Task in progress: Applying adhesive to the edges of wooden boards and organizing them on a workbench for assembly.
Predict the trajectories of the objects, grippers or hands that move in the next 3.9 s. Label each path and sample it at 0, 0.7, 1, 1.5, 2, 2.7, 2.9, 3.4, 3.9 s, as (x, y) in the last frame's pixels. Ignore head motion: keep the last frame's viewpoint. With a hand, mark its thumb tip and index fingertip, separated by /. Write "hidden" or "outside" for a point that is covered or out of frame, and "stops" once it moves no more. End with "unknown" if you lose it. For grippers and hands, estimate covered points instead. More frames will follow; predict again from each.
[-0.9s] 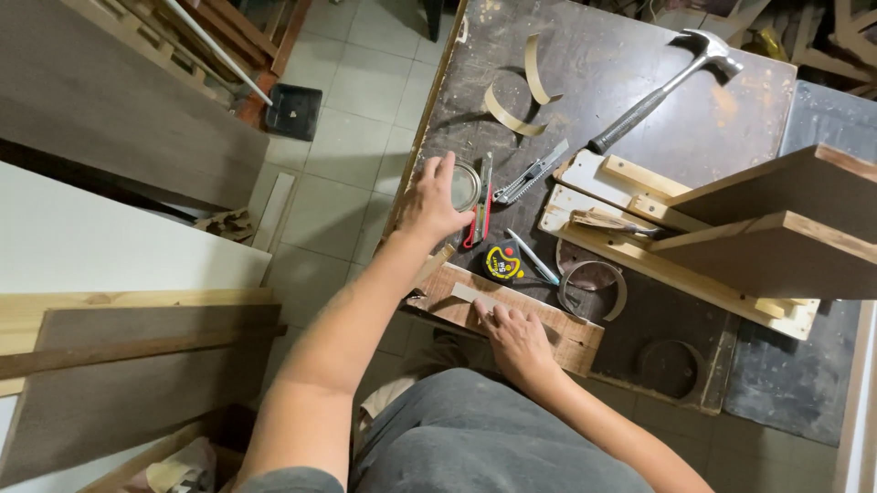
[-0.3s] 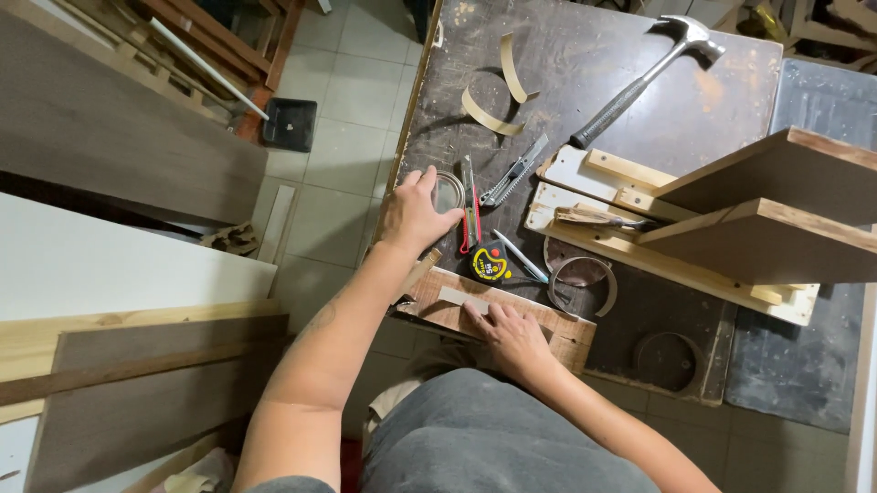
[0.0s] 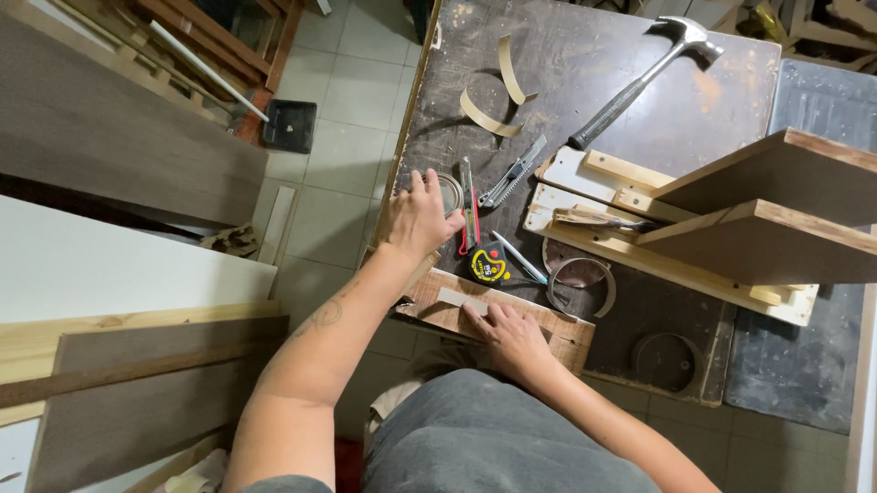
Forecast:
round metal can lid: (445, 193) (451, 197) (451, 200) (451, 205) (451, 209) (440, 201) (437, 200) (432, 201) (407, 177)
left hand: (463, 216)/(434, 172) (463, 218)/(437, 177) (458, 209)/(438, 180) (452, 233)/(461, 181) (449, 234)/(465, 197) (421, 230)/(455, 186) (424, 230)/(455, 181) (431, 225)/(443, 179) (425, 190)/(393, 166)

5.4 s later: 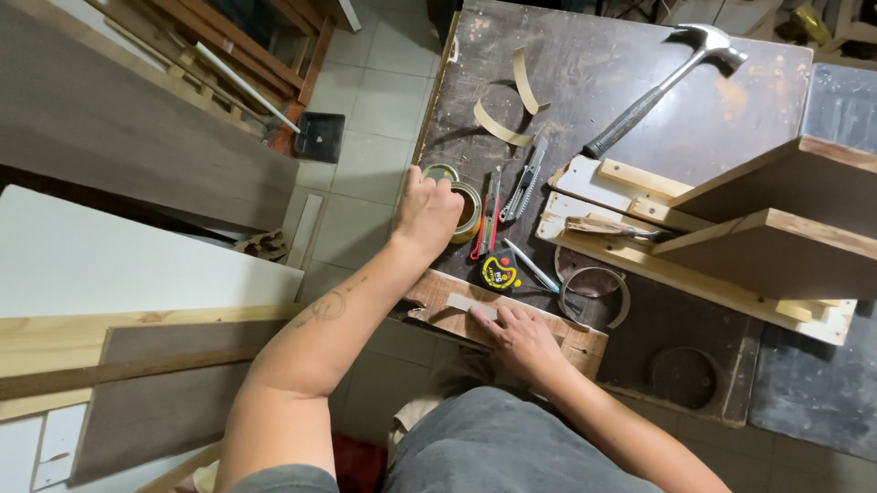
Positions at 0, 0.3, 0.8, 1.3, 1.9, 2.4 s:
flat wooden glue stick: hidden hidden (439, 214) (436, 204) (403, 134) (430, 265)
left hand: (449, 201)/(450, 207) (449, 202)/(452, 209) (430, 222)/(430, 212) (429, 211)/(434, 204) (402, 173)/(406, 155) (422, 281)/(431, 281)

